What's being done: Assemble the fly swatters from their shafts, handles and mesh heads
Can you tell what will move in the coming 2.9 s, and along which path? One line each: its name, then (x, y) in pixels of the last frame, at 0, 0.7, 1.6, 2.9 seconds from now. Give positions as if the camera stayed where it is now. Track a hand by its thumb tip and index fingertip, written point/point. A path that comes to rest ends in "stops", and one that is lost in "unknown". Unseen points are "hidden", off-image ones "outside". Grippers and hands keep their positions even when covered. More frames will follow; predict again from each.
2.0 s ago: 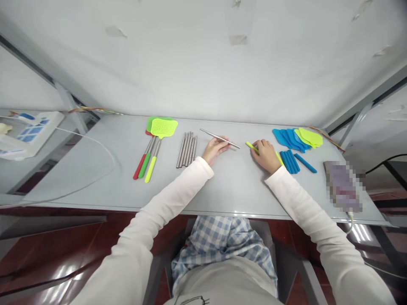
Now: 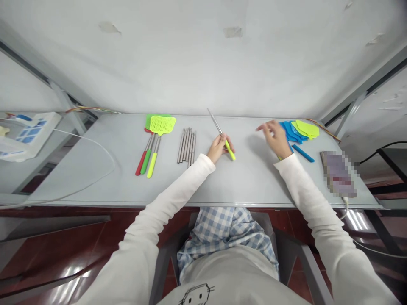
metal shaft: (217, 125) (232, 127) (228, 130) (221, 134)
neon yellow handle: (230, 152) (214, 136) (190, 138) hidden
neon yellow mesh head: (307, 129) hidden (259, 117) (255, 124)
left hand: (227, 132)/(230, 142) (222, 135)/(222, 135) (217, 135)/(219, 128) (212, 138)/(214, 135)

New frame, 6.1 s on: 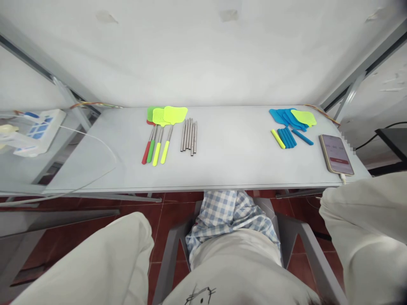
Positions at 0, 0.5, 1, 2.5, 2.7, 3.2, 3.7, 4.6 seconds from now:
metal shaft: (195, 137) (195, 137) (195, 137) (216, 125) (216, 124) (217, 123) (223, 120) (235, 125)
neon yellow handle: (278, 139) (278, 139) (276, 137) (241, 131) (244, 127) (240, 131) (226, 146) hidden
neon yellow mesh head: (304, 118) (304, 118) (304, 118) (304, 118) (304, 118) (304, 118) (304, 116) (266, 103)

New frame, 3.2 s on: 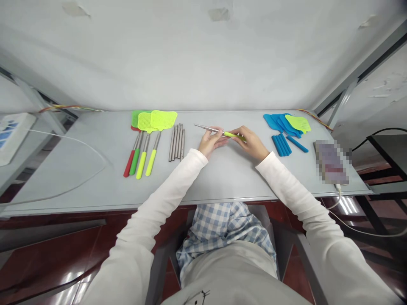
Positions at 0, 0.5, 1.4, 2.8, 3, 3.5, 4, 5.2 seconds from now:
metal shaft: (209, 129) (216, 125) (229, 130) (224, 127) (222, 130) (220, 136) (220, 138) (216, 138)
neon yellow handle: (234, 136) (220, 152) hidden (183, 146) (180, 144) (175, 142) (175, 142) (172, 147)
neon yellow mesh head: (298, 124) (298, 122) (260, 110) (253, 113) (253, 116) (251, 128) (251, 133) (248, 131)
left hand: (225, 131)/(221, 131) (219, 126)/(221, 136) (220, 137)/(221, 129) (216, 135)/(217, 128) (213, 135)/(216, 129) (211, 138)/(213, 133) (212, 139)/(214, 134) (209, 139)/(211, 135)
right hand: (234, 136)/(231, 134) (282, 128)/(296, 122) (266, 112)/(264, 112) (254, 122)/(253, 117) (253, 128)/(252, 119) (249, 141)/(246, 131) (246, 144)/(245, 132) (243, 137)/(243, 125)

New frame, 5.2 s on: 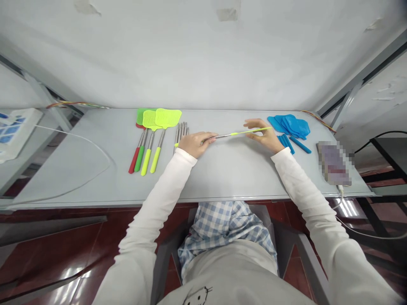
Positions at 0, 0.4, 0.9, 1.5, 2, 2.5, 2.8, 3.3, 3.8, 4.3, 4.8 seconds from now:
metal shaft: (162, 138) (158, 137) (152, 136) (146, 135) (129, 136) stops
neon yellow mesh head: (168, 118) (168, 118) (168, 118) (151, 119) (130, 119) stops
metal shaft: (220, 136) (163, 126) (166, 134) (153, 135) (135, 134) stops
neon yellow handle: (177, 145) hidden hidden hidden hidden (130, 155) stops
neon yellow mesh head: (252, 130) (168, 103) (172, 116) (159, 116) (140, 116) stops
red fly swatter: (139, 146) (139, 146) (139, 146) (126, 148) (108, 149) stops
green fly swatter: (142, 145) (142, 145) (142, 145) (131, 142) (112, 140) (112, 147) stops
neon yellow fly swatter: (150, 144) (150, 144) (150, 144) (137, 139) (116, 140) (118, 145) stops
left hand: (213, 138)/(214, 134) (167, 142)/(162, 126) (170, 145)/(169, 136) (154, 142)/(149, 133) (138, 140)/(131, 132) (171, 144)/(175, 138) (179, 145)/(184, 142) (178, 145)/(183, 142) (179, 144)/(184, 143) (187, 146)/(183, 141) (190, 145)/(187, 142)
right hand: (247, 136)/(247, 124) (250, 132)/(251, 121) (249, 134)/(249, 125) (252, 133)/(249, 127) (269, 146)/(270, 137) (316, 165)/(353, 158) (317, 164)/(341, 157) (319, 153)/(340, 150) (320, 153)/(340, 149) (318, 155)/(340, 150) (317, 153)/(343, 149)

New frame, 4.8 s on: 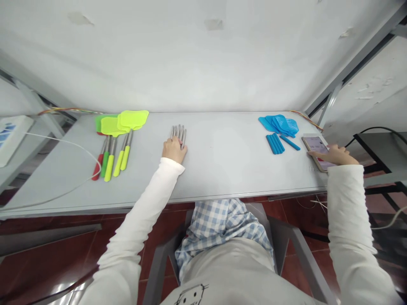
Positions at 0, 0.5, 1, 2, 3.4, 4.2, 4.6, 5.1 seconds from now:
metal shaft: (184, 140) (202, 145) (209, 134) (202, 133) (225, 130) stops
blue handle: (272, 145) (270, 139) (245, 142) (229, 140) (209, 138) (206, 139) stops
blue mesh head: (288, 126) (288, 126) (288, 126) (288, 126) (256, 110) (253, 114) (253, 116) (252, 117)
left hand: (185, 147)/(182, 144) (205, 144)/(202, 146) (212, 133)/(209, 133) (215, 131)/(222, 135) (215, 138)/(219, 133) (213, 137)/(217, 133) stops
right hand: (308, 151)/(331, 146) (270, 142)/(272, 141) (245, 143)/(241, 140) (231, 141)/(226, 136) (259, 118)/(262, 117) (252, 125)/(254, 125) (251, 127)/(253, 126) (250, 129)/(252, 126)

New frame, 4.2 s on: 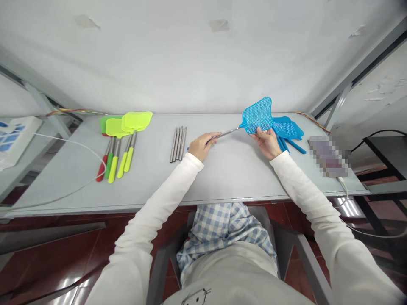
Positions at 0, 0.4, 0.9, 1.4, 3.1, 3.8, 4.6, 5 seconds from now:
metal shaft: (226, 133) (226, 133) (226, 133) (224, 137) (145, 138) (141, 142) stops
blue handle: (209, 141) (207, 142) (206, 142) (205, 143) hidden (133, 160) stops
blue mesh head: (258, 116) (258, 118) (256, 119) (256, 125) (149, 122) stops
left hand: (216, 139)/(221, 134) (216, 138)/(220, 135) (214, 137)/(220, 135) (214, 140)/(218, 138) (152, 155)/(141, 141) (143, 153)/(131, 145) (143, 155)/(131, 144) (182, 149)/(182, 146)
right hand: (257, 127)/(259, 127) (255, 130)/(257, 128) (254, 131)/(256, 128) (253, 138)/(253, 128) (310, 151)/(339, 147) (314, 152)/(333, 149) (314, 153)/(336, 151) (294, 137)/(295, 135)

